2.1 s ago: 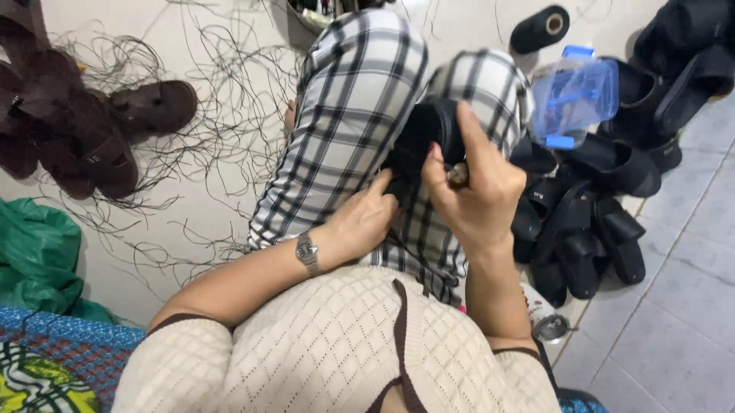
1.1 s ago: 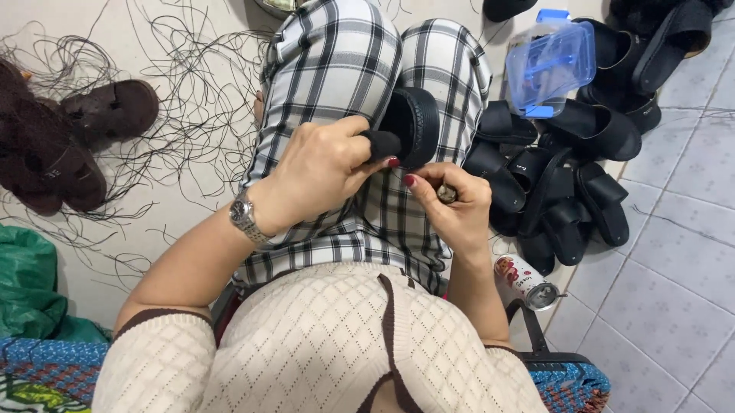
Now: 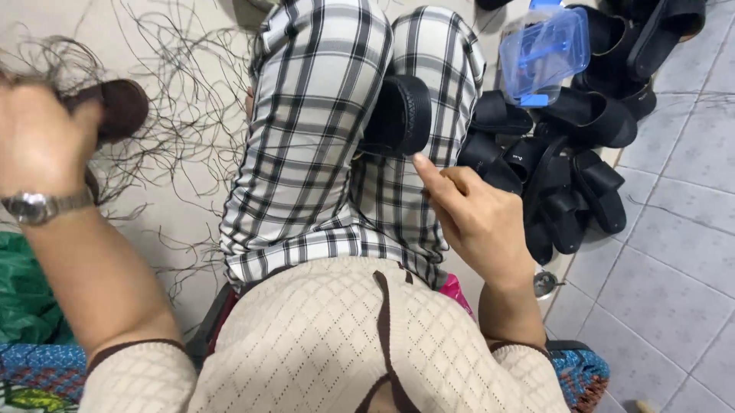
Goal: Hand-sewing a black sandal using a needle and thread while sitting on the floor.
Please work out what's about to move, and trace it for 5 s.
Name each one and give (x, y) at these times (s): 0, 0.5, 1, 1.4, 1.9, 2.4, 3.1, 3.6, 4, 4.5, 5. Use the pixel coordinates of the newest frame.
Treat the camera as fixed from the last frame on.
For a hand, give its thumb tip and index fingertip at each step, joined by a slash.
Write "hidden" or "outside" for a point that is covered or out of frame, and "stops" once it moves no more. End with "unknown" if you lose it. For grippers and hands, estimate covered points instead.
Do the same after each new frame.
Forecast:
black slide sandal: (400, 116) (412, 120) (410, 117) (411, 113) (411, 113) (411, 131) (421, 129) (404, 123) stops
wooden-handled sewing awl: hidden (450, 187) (419, 164) (432, 169) (421, 165) (460, 220) (460, 201) (665, 250) (439, 191) (445, 170) (469, 197)
black sewing thread: hidden hidden hidden (385, 161) (401, 162) (417, 182) (418, 180) (486, 215) (401, 176) (403, 148) hidden
left hand: (106, 119)/(59, 117) (379, 142)/(403, 91) (390, 138)/(410, 84) (377, 169)/(351, 172) (379, 168)/(387, 150) (387, 162)/(380, 156) (384, 175)/(369, 173) (75, 9)/(60, 35) (384, 162)/(347, 167) (388, 126)/(355, 148) (389, 134)/(351, 154)
right hand: (435, 189)/(419, 158) (439, 195)/(422, 154) (423, 177)/(415, 149) (424, 171)/(428, 155) (428, 175)/(421, 158) (425, 217)/(437, 190) (432, 202)/(424, 199) (704, 238)/(714, 241) (408, 187)/(416, 181) (410, 156)/(410, 162) (429, 176)/(427, 176)

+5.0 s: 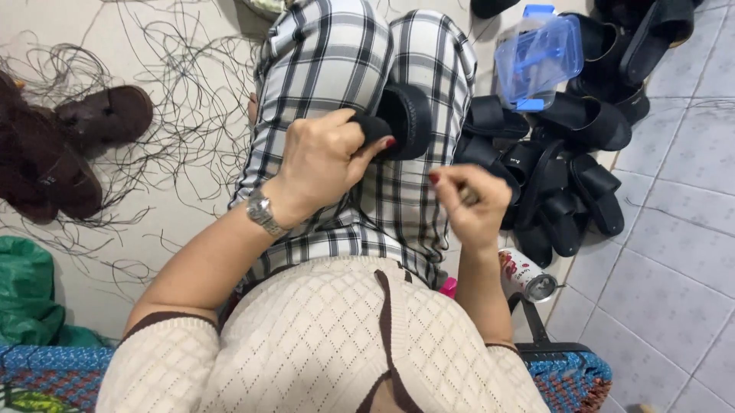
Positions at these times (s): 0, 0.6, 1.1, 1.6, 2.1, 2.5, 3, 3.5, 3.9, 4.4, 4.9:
wooden-handled sewing awl: (469, 196) (461, 187) (454, 179) (451, 184) (436, 177) (423, 171) (444, 201) (456, 214) (464, 204) (461, 205) (630, 225)
black sewing thread: hidden hidden hidden hidden hidden (402, 175) (409, 177) (417, 182) (417, 183) (403, 184) (483, 232)
left hand: (391, 134)/(354, 153) (289, 110)/(273, 114) (356, 155)/(314, 105) (385, 141)/(422, 94) (390, 142)/(406, 93) (383, 192)/(391, 188) (389, 182)/(400, 164) (401, 174)/(389, 163) (404, 173)/(399, 155) (383, 181)/(372, 177) (110, 39)/(91, 44)
right hand: (430, 176)/(427, 176) (430, 272)/(403, 265) (439, 180)/(423, 152) (445, 197)/(426, 154) (426, 179)/(419, 145) (429, 183)/(425, 167) (457, 220)/(431, 189) (414, 215)/(426, 197) (429, 203)/(430, 208) (431, 199)/(424, 195) (662, 201)/(692, 197)

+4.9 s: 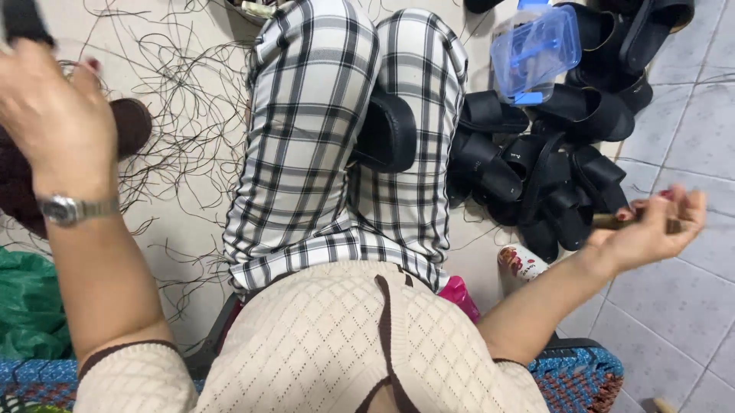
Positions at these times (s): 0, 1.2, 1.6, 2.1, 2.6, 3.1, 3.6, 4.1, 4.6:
black slide sandal: (387, 132) (410, 127) (411, 127) (413, 119) (396, 121) (401, 128) (401, 126) (394, 136) (401, 135)
wooden-handled sewing awl: (632, 221) (519, 170) (534, 182) (511, 181) (483, 180) (452, 178) (431, 176) (410, 174) (424, 180)
black sewing thread: (477, 237) hidden hidden hidden hidden hidden hidden hidden (387, 204)
left hand: (91, 60)/(71, 67) (359, 177)/(347, 171) (382, 186)/(389, 146) (395, 192)/(393, 179) (120, 67)/(110, 60) (382, 155)/(397, 101) (385, 134)/(383, 123) (382, 138)/(382, 117) (370, 213)/(374, 198)
right hand: (664, 196)/(695, 192) (481, 167)/(490, 141) (502, 174)/(511, 151) (432, 172)/(437, 150) (445, 184)/(426, 149) (446, 185)/(416, 149) (438, 183)/(413, 149) (423, 187)/(406, 166) (429, 192)/(423, 175)

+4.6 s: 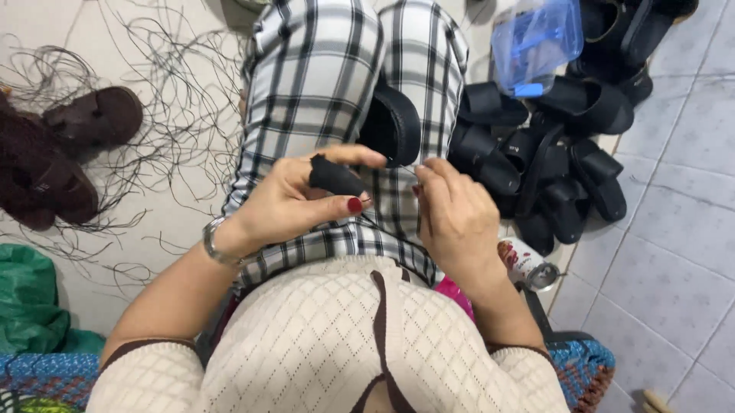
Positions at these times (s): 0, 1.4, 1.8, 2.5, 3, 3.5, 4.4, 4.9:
wooden-handled sewing awl: (416, 172) (471, 198) (455, 199) (427, 200) (433, 183) (431, 184) (411, 174) (403, 183)
black sewing thread: (379, 195) (421, 189) (376, 197) (390, 182) (391, 162) hidden hidden hidden
left hand: (361, 204)/(365, 189) (393, 179)/(384, 167) (357, 208)/(356, 205) (376, 170)/(342, 177) (378, 143)/(341, 165) (121, 92)/(86, 81) (378, 135)/(382, 128) (378, 175)/(352, 177)
right hand: (421, 183)/(415, 167) (439, 207)/(443, 211) (392, 202)/(389, 195) (393, 203)/(400, 192) (397, 175)/(397, 183) (433, 196)/(412, 165) (431, 195)/(405, 164) (416, 205)/(405, 176)

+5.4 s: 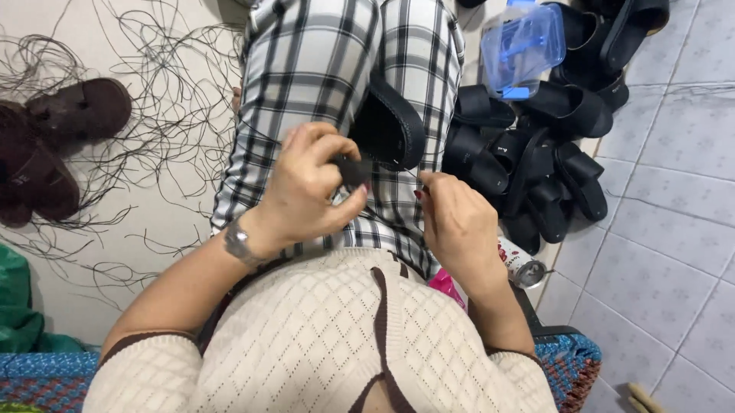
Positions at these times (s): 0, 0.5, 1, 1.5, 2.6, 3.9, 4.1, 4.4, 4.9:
wooden-handled sewing awl: (418, 178) (414, 176) (432, 192) (449, 208) (596, 204) (423, 168) (428, 171) (435, 175) (447, 183)
black sewing thread: (381, 174) (395, 179) (404, 197) (407, 189) (466, 216) hidden hidden hidden hidden
left hand: (370, 178)/(342, 186) (370, 196)/(384, 182) (369, 191)/(386, 168) (389, 174)/(382, 168) (241, 115)/(238, 134) (368, 158)/(353, 174) (382, 178)/(346, 187) (152, 89)/(131, 103) (383, 172)/(361, 131)
right hand: (423, 186)/(419, 174) (423, 186)/(416, 171) (459, 234)/(437, 192) (410, 210)/(415, 206) (581, 185)/(626, 165) (388, 156)/(405, 129) (406, 225)/(406, 220) (444, 222)/(425, 192) (440, 191)/(413, 157)

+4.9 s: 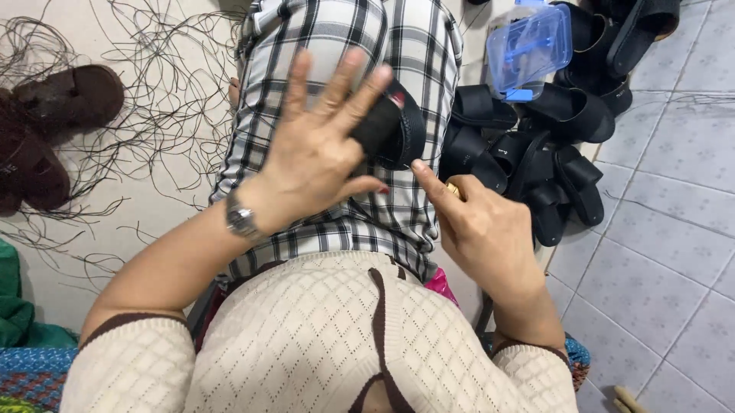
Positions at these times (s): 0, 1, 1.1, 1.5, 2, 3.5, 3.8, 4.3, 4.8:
wooden-handled sewing awl: (451, 188) (408, 168) (409, 170) (413, 177) (410, 174) (659, 237) (447, 203) (439, 192) hidden
black sewing thread: hidden hidden hidden (389, 176) (399, 173) (473, 218) (442, 200) (393, 172) hidden
left hand: (385, 174)/(365, 131) (382, 170)/(363, 157) (365, 190)/(345, 185) (369, 185)/(377, 168) (373, 187)/(383, 171) (88, 55)/(69, 71) (360, 207)/(327, 204) (386, 158)/(343, 172) (354, 173)/(327, 170)
right hand: (443, 196)/(418, 161) (419, 193)/(411, 166) (422, 191)/(417, 174) (424, 188)/(416, 174) (430, 192)/(418, 172) (657, 210)/(674, 217) (424, 183)/(438, 162) (401, 179)/(406, 183) (405, 281)/(374, 282)

